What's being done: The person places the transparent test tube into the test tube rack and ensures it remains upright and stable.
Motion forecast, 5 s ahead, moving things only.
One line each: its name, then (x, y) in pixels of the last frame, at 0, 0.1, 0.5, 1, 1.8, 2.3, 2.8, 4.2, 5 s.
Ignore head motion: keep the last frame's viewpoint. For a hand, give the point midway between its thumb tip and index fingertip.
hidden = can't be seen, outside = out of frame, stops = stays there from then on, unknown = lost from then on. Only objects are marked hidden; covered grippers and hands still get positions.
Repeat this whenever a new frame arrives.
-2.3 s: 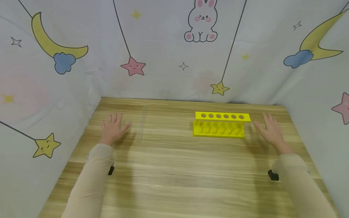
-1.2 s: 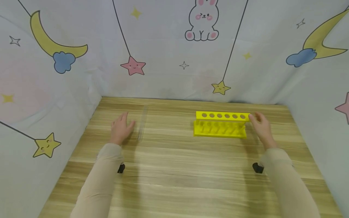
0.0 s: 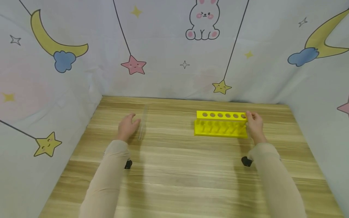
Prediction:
left hand: (135, 116) (136, 116) (137, 116) (138, 115) (139, 114) (141, 114) (141, 115) (143, 117) (143, 113)

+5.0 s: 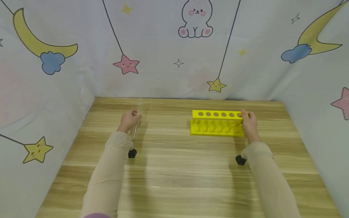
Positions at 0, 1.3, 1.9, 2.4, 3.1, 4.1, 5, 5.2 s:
transparent test tube: (137, 119) (138, 109) (137, 107) (137, 107) (140, 107) (144, 105) (146, 99) (148, 98)
left hand: (138, 114) (137, 105) (138, 104) (138, 105) (140, 105) (145, 103) (149, 97) (150, 97)

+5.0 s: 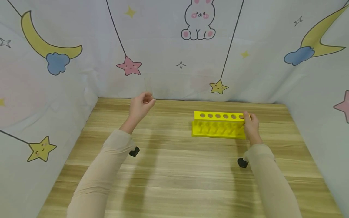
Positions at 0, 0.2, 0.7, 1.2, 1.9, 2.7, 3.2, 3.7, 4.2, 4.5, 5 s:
transparent test tube: (149, 100) (150, 99) (158, 98) (167, 100) (177, 100) (187, 100) (193, 99) (197, 97) (199, 95) (201, 95) (203, 95)
left hand: (151, 98) (153, 98) (160, 97) (169, 101) (179, 100) (189, 101) (193, 100) (197, 98) (199, 95) (201, 94) (203, 95)

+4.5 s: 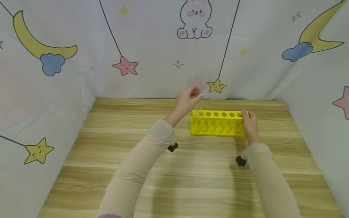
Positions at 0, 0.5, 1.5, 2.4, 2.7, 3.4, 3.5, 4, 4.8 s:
transparent test tube: (198, 94) (200, 94) (203, 99) (203, 102) (202, 103) (203, 106) (203, 106) (203, 108) (203, 110)
left hand: (199, 93) (200, 94) (203, 98) (202, 102) (202, 103) (202, 105) (202, 105) (202, 106) (202, 108)

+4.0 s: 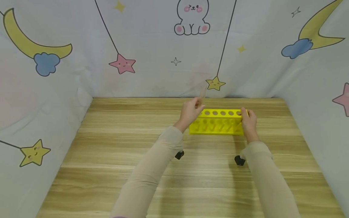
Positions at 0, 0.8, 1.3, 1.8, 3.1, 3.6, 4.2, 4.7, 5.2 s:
left hand: (200, 103) (200, 106) (200, 108) (199, 107) (199, 108) (198, 107) (192, 109) (187, 111) (179, 115)

